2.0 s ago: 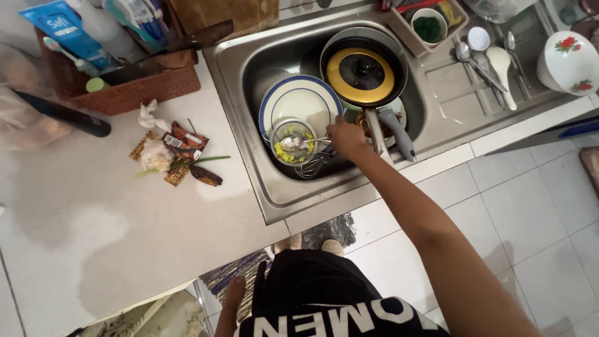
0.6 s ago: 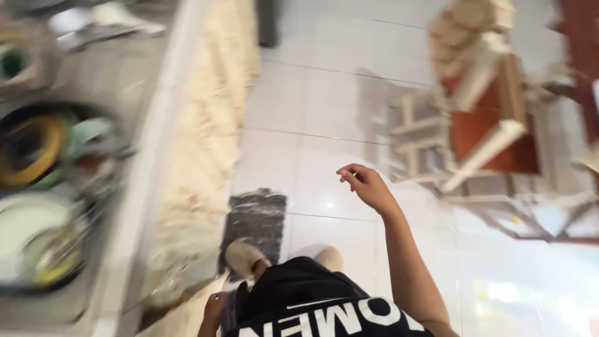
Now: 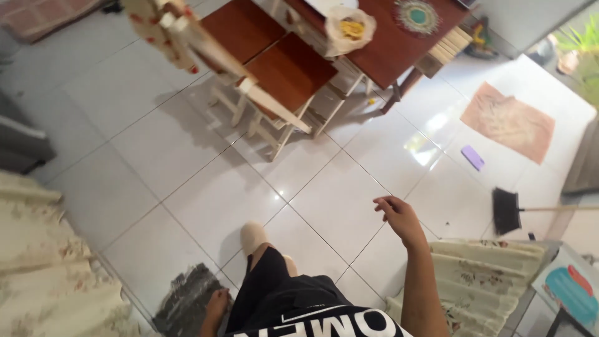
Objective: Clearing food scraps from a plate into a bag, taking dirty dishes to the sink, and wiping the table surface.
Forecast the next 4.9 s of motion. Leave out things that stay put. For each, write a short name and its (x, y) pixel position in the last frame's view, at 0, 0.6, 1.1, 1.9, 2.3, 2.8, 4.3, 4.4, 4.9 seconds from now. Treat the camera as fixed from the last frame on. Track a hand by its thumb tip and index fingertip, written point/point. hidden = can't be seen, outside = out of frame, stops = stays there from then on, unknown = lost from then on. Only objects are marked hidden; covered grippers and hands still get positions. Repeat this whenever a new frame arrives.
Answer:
white rectangular plate: (329, 5) (329, 5) (329, 5) (315, 2) outside outside outside outside (197, 119)
left hand: (228, 286)/(230, 294) (249, 186)/(244, 198) (262, 148)/(258, 158) (336, 55)/(323, 38) (339, 55)/(329, 38) (341, 57)/(332, 39) (331, 207)/(338, 215) (319, 212)/(321, 215) unknown
right hand: (380, 201)/(373, 204) (383, 82)/(378, 88) outside (348, 8)/(346, 9) (349, 1)/(345, 3) outside outside outside (244, 88)/(237, 91)

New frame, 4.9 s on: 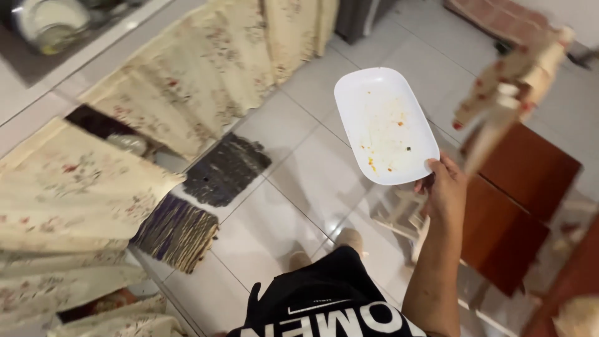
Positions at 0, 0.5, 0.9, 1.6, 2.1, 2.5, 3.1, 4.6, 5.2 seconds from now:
white rectangular plate: (387, 125) (251, 55) outside outside outside outside outside outside hidden
right hand: (430, 164)/(425, 157) (300, 68)/(295, 66) outside/(232, 0) outside outside outside outside outside (324, 122)/(316, 122)

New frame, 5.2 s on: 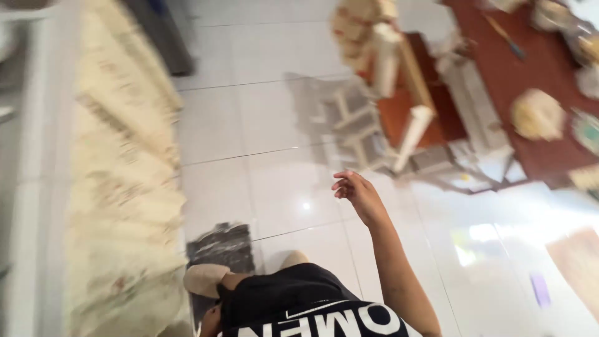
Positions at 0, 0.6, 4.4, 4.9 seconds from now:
pair of wooden chopsticks with blue handles: (504, 36) hidden (316, 170) (90, 162)
left hand: (221, 299)/(222, 308) (291, 230)/(289, 237) unknown
right hand: (348, 173)/(334, 178) (519, 240)/(505, 236) (286, 188)/(281, 194) (162, 174)/(157, 181)

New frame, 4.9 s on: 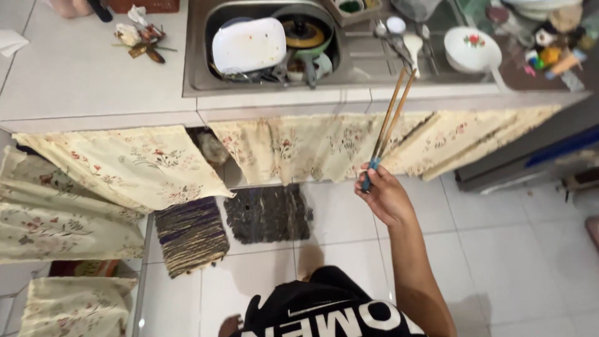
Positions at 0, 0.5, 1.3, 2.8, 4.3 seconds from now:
pair of wooden chopsticks with blue handles: (388, 126) (320, 24) (240, 41) (250, 20) hidden
left hand: (240, 297)/(242, 297) (241, 257)/(244, 259) (184, 193)/(191, 197) (207, 181)/(208, 185) unknown
right hand: (370, 171)/(363, 167) (338, 81)/(345, 86) (278, 56)/(285, 58) (343, 39)/(340, 40) outside

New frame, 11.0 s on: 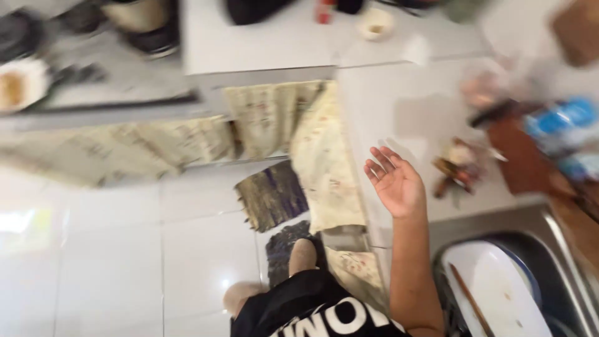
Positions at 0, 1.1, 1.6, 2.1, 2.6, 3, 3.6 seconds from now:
right hand: (394, 160)/(384, 150) outside outside outside outside outside outside

